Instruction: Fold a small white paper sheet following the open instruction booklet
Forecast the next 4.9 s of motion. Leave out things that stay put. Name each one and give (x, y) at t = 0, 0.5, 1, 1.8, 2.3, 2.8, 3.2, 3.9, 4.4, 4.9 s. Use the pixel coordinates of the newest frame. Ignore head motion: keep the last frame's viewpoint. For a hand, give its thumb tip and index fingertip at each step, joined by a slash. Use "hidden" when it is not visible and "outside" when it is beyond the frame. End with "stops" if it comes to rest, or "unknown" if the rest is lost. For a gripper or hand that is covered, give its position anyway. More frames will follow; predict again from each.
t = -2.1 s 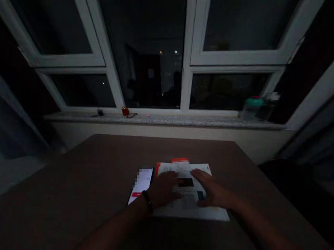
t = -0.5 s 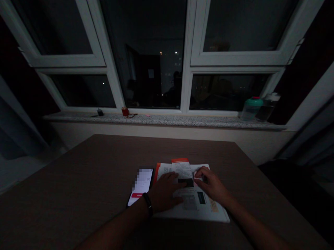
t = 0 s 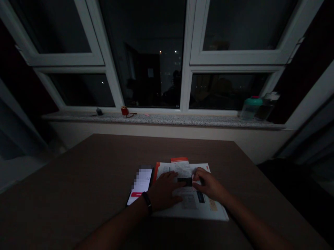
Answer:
right hand: (195, 183)/(198, 182) (195, 186)/(199, 186) (191, 184)/(193, 184) (196, 186)/(199, 185) (194, 180)/(195, 180) (193, 186)/(197, 185) (194, 187)/(197, 186) (194, 187)/(196, 186) (195, 198)/(199, 195) (193, 182)/(196, 182)

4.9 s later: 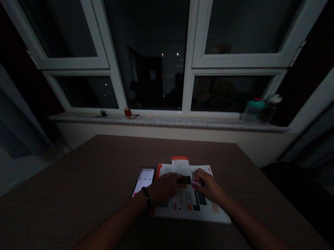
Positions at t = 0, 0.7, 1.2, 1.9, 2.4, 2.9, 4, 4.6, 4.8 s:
white printed leaflet with orange header: (183, 181) (183, 181) (182, 183) (181, 189) (180, 190) (184, 190) (182, 195) stops
left hand: (175, 194)/(188, 187) (178, 195)/(187, 187) (183, 199)/(188, 190) (185, 202)/(191, 189) (188, 204)/(192, 191) (186, 205)/(194, 192) stops
right hand: (195, 184)/(198, 184) (195, 181)/(197, 182) (198, 181)/(197, 181) (193, 187)/(189, 184) (193, 186)/(190, 184) (195, 186)/(196, 189) (193, 189)/(192, 187) (193, 187)/(190, 184) (193, 187)/(189, 182)

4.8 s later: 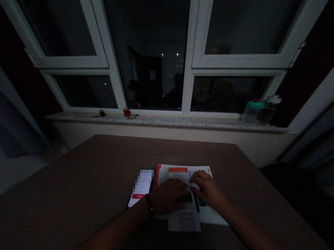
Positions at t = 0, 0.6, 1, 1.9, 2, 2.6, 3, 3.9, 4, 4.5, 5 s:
left hand: (186, 209)/(191, 195) (185, 209)/(191, 190) (187, 210)/(192, 191) (189, 214)/(191, 189) (189, 215)/(192, 190) (187, 215)/(189, 188) (186, 215)/(189, 188) (188, 216)/(189, 190) (188, 216)/(189, 190) (186, 211)/(190, 192) (183, 196)/(189, 190)
right hand: (193, 188)/(188, 183) (193, 187)/(188, 177) (192, 187)/(187, 178) (191, 187)/(186, 179) (191, 187)/(186, 178) (193, 185)/(189, 178) (193, 185)/(189, 180) (197, 190)/(194, 192) (198, 190)/(195, 192) (195, 186)/(190, 182) (194, 185)/(189, 180)

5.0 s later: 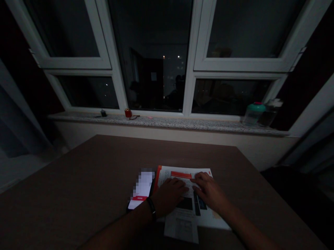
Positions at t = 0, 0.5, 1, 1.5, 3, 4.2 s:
left hand: (183, 198)/(189, 192) (182, 199)/(189, 191) (189, 214)/(189, 190) (189, 214)/(190, 189) (188, 214)/(189, 188) (188, 211)/(190, 187)
right hand: (195, 187)/(189, 182) (194, 186)/(189, 177) (199, 184)/(199, 186) (196, 187)/(194, 187) (193, 185)/(198, 186) (192, 182)/(196, 184)

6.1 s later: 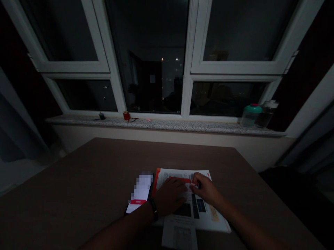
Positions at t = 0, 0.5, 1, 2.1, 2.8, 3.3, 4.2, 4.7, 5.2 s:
small pink and white eraser-like piece: (194, 184) (193, 179) (193, 178) (193, 180) (195, 176) (193, 177) (193, 181) stops
left hand: (185, 201)/(188, 192) (186, 200)/(190, 192) (185, 200)/(190, 187) (187, 202)/(189, 193) (186, 201)/(188, 194) (187, 202)/(191, 186) (187, 201)/(190, 185) (189, 207)/(189, 186) (188, 207)/(190, 187)
right hand: (193, 186)/(195, 186) (192, 181)/(194, 182) (193, 180)/(195, 181) (193, 181)/(195, 181) (194, 177)/(197, 178) (192, 179)/(193, 179) (192, 182)/(193, 183) (191, 185)/(194, 185) (192, 186)/(195, 186)

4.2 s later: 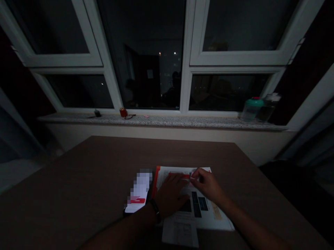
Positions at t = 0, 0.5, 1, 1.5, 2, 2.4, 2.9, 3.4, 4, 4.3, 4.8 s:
white printed leaflet with orange header: (180, 206) (180, 205) (180, 205) (179, 205) (179, 204) (179, 204) (179, 204) (180, 204) (178, 208) (177, 210) (175, 213)
small pink and white eraser-like piece: (193, 178) (192, 178) (192, 180) (192, 179) (192, 178) (192, 188) (192, 181) (192, 178) (192, 181) stops
left hand: (187, 198)/(190, 183) (189, 204)/(189, 183) stops
right hand: (192, 179)/(194, 179) (191, 182)/(195, 182) (192, 183)/(196, 183) (192, 182)/(196, 182) (192, 181)/(196, 181) (191, 194)/(195, 191) (191, 184)/(195, 184) (191, 181)/(195, 181) (191, 183)/(195, 184) (192, 186)/(196, 185) (192, 183)/(195, 183)

